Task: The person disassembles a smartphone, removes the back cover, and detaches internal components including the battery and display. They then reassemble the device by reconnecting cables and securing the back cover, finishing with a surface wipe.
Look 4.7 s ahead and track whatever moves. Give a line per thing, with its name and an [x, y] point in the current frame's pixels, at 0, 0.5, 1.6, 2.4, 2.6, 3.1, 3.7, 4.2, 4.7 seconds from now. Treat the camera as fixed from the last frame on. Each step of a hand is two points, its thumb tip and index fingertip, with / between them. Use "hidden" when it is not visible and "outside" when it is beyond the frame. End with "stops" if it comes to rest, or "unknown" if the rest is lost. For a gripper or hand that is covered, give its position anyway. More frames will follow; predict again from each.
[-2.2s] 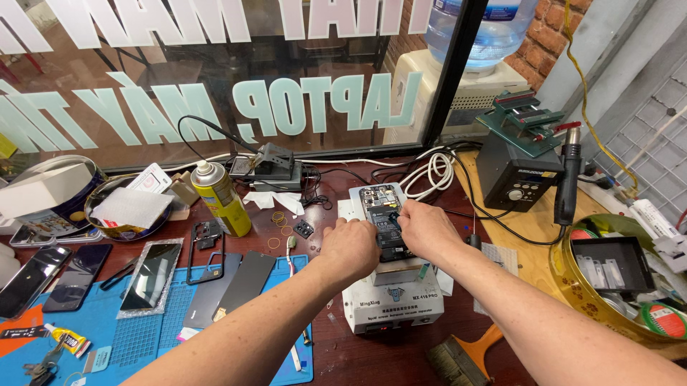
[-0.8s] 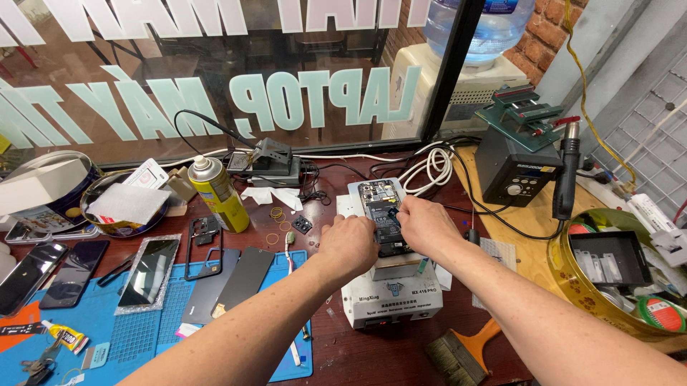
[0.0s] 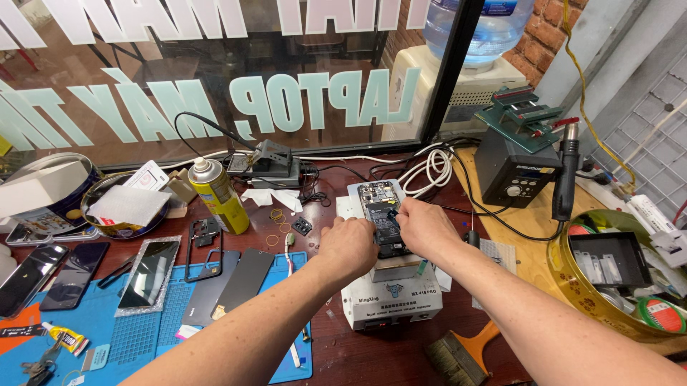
double-edge razor blade: [393, 214] [393, 215] [369, 218] [353, 230] [354, 222] [352, 212] [352, 238] [373, 266] [377, 293]
left hand: [373, 252]/[369, 239] [374, 252]/[369, 238] [363, 199]/[364, 213] [344, 224]/[348, 231] [346, 215]/[353, 223] [344, 207]/[354, 213] [350, 225]/[355, 227] [377, 254]/[373, 254] [379, 278]/[374, 281]
right hand: [398, 216]/[402, 220] [398, 217]/[402, 220] [374, 213]/[370, 221] [363, 227]/[356, 235] [365, 216]/[354, 225] [361, 206]/[352, 215] [434, 222]/[438, 222] [455, 255]/[467, 268] [448, 292]/[424, 306]

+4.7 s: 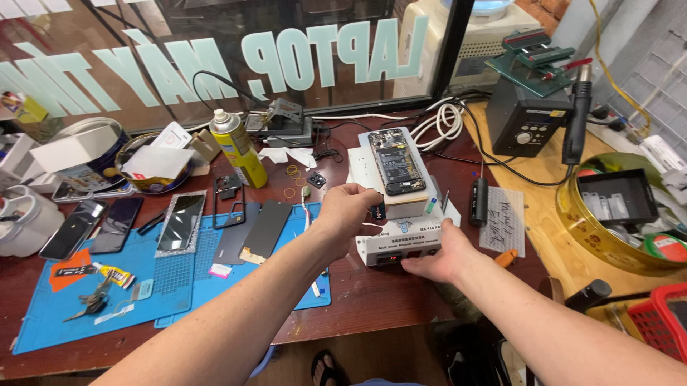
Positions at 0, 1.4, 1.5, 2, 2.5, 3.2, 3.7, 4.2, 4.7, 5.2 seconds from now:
black smartphone with open back: [396, 162] [399, 160] [399, 155] [397, 151] [373, 146] [377, 161] [387, 177] [392, 174] [393, 167] [393, 168]
double-edge razor blade: [378, 211] [429, 162] [424, 159] [415, 154] [418, 153] [435, 105] [398, 138] [394, 148] [397, 140] [397, 140]
left hand: [379, 198]/[375, 201] [414, 154]/[376, 130] [416, 156]/[372, 118] [427, 153]/[368, 117] [382, 134]/[371, 155] [371, 155]/[370, 150] [377, 161]/[365, 157] [372, 172]/[364, 171] [375, 164]/[367, 159] [375, 165]/[365, 158]
right hand: [446, 221]/[424, 238] [429, 151]/[427, 154] [425, 152]/[422, 154] [411, 160]/[414, 158] [414, 155]/[416, 157] [435, 109]/[434, 107] [403, 137]/[403, 133] [399, 147]/[399, 146] [403, 138]/[404, 137] [403, 139]/[405, 137]

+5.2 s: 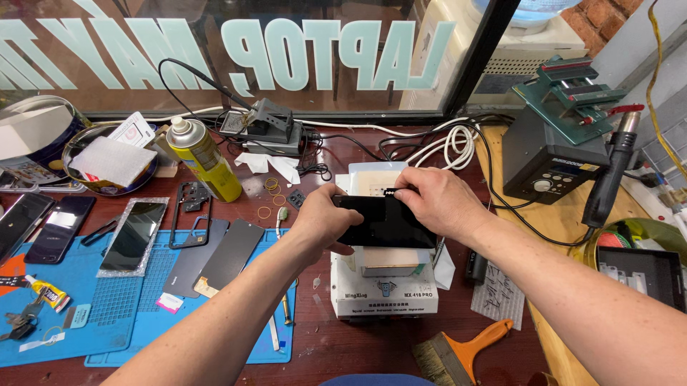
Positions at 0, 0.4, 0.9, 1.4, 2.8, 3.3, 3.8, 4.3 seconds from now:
double-edge razor blade: [392, 192] [393, 192] [385, 200] [379, 200] [373, 194] [383, 186] [415, 193] [415, 192]
left hand: [360, 219]/[351, 204] [361, 218]/[352, 203] [363, 223]/[353, 211] [364, 224]/[354, 215] [364, 223]/[353, 213] [364, 223]/[354, 216] [363, 224]/[354, 220] [361, 224]/[347, 200]
right hand: [399, 194]/[402, 188] [400, 194]/[404, 189] [394, 199]/[395, 195] [386, 198]/[387, 196] [380, 199]/[377, 186] [394, 187]/[393, 183] [424, 195]/[426, 190] [425, 194]/[428, 189]

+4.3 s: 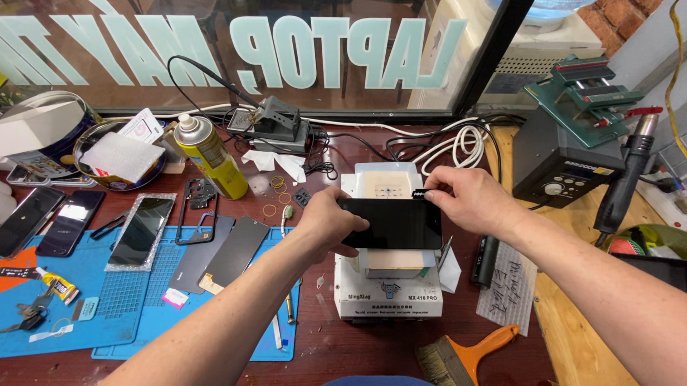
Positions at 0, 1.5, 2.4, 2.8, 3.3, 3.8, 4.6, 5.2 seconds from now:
double-edge razor blade: [421, 193] [418, 196] [406, 200] [408, 196] [407, 195] [400, 199] [403, 196] [392, 198]
left hand: [365, 224]/[352, 200] [366, 226]/[354, 206] [366, 223]/[357, 213] [366, 223]/[353, 208] [367, 222]/[356, 212] stops
right hand: [431, 196]/[434, 191] [426, 198]/[424, 192] [416, 200]/[414, 194] [414, 199]/[414, 194] [414, 200]/[413, 195] [410, 200]/[408, 195] [411, 199]/[411, 192] [399, 200]/[399, 195]

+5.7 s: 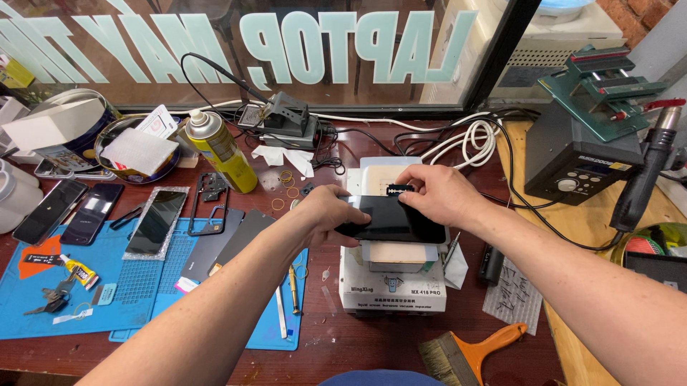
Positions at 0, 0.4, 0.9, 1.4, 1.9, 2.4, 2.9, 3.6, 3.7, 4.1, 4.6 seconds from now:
thin clear plastic strip: hidden hidden hidden hidden hidden [27, 161] hidden hidden hidden outside [121, 147]
left hand: [367, 219]/[356, 201] [297, 216]/[289, 218] [294, 288]/[290, 289] [202, 261]/[201, 266] [134, 229]/[137, 234] [21, 155]/[30, 158] outside outside outside outside [109, 159]/[117, 171]
right hand: [404, 197]/[404, 187] [423, 168]/[423, 166] [326, 207]/[319, 203] [221, 235]/[224, 230] [129, 213]/[135, 210] [21, 149]/[25, 149] outside outside outside outside [132, 128]/[136, 129]

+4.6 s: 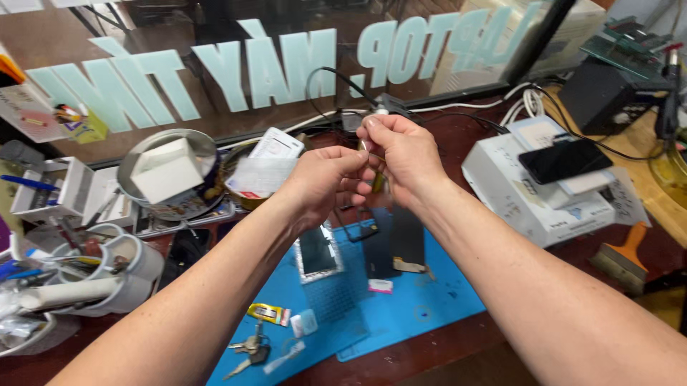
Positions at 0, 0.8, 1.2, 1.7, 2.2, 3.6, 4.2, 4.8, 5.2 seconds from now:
black smartphone with open back: [565, 160] [565, 160] [558, 161] [579, 148] [592, 147] [604, 144] [603, 145] stops
left hand: [362, 157]/[367, 168] [527, 172]/[498, 155] [553, 174]/[508, 159] [555, 163]/[533, 141] [571, 149]/[552, 136] [583, 131]/[571, 128] stops
right hand: [372, 125]/[367, 128] [601, 127]/[590, 129] [571, 133]/[568, 129] [595, 123]/[592, 118] [606, 129]/[608, 122] [617, 131]/[619, 124] stops

